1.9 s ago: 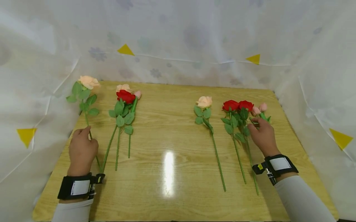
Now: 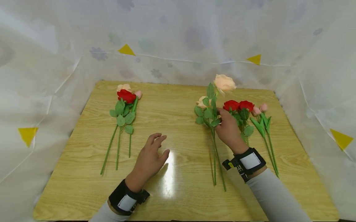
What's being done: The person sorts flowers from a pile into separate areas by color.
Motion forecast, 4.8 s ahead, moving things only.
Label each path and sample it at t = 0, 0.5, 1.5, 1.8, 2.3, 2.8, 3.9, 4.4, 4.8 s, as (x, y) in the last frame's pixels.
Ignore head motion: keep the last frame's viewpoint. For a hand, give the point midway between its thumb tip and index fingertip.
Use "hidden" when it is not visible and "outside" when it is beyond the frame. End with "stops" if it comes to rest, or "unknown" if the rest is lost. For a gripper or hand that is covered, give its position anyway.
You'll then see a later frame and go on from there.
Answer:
peach rose: (214, 120) (209, 126) (210, 129) (213, 129) stops
red rose: (121, 121) (121, 121) (121, 121) (121, 121) (117, 119) (134, 109) (196, 124) (198, 123) (221, 122)
left hand: (170, 144) (153, 137) (127, 135) (120, 140) (114, 137) (133, 128) (189, 147) (189, 147) (160, 138)
right hand: (214, 115) (211, 123) (208, 124) (214, 123) (218, 121) (212, 117) (198, 116) (201, 116) (224, 114)

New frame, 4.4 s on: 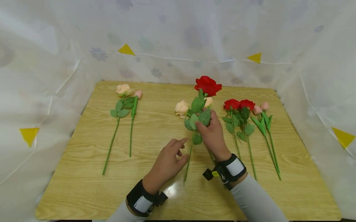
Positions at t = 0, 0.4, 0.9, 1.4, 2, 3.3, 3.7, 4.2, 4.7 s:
red rose: (197, 122) (220, 121) (246, 129) (246, 131) stops
pink tulip: (133, 120) (133, 120) (133, 120) (133, 120) (133, 120) (185, 120) (193, 126) (197, 128) (228, 121)
left hand: (188, 146) (160, 137) (140, 135) (141, 136) (137, 130) (181, 137) (190, 146) (196, 148) (177, 145)
right hand: (201, 115) (223, 113) (248, 121) (247, 123) (252, 117) (204, 116) (198, 121) (201, 123) (230, 116)

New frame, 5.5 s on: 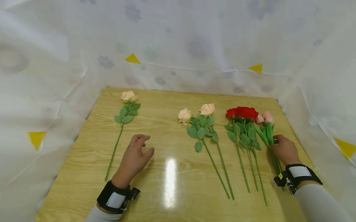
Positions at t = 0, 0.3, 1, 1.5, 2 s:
peach rose: (122, 129) (122, 129) (122, 129) (123, 130) (153, 124)
left hand: (154, 143) (153, 143) (120, 143) (120, 142) (150, 140)
right hand: (275, 141) (274, 144) (272, 136) (263, 134) (244, 130)

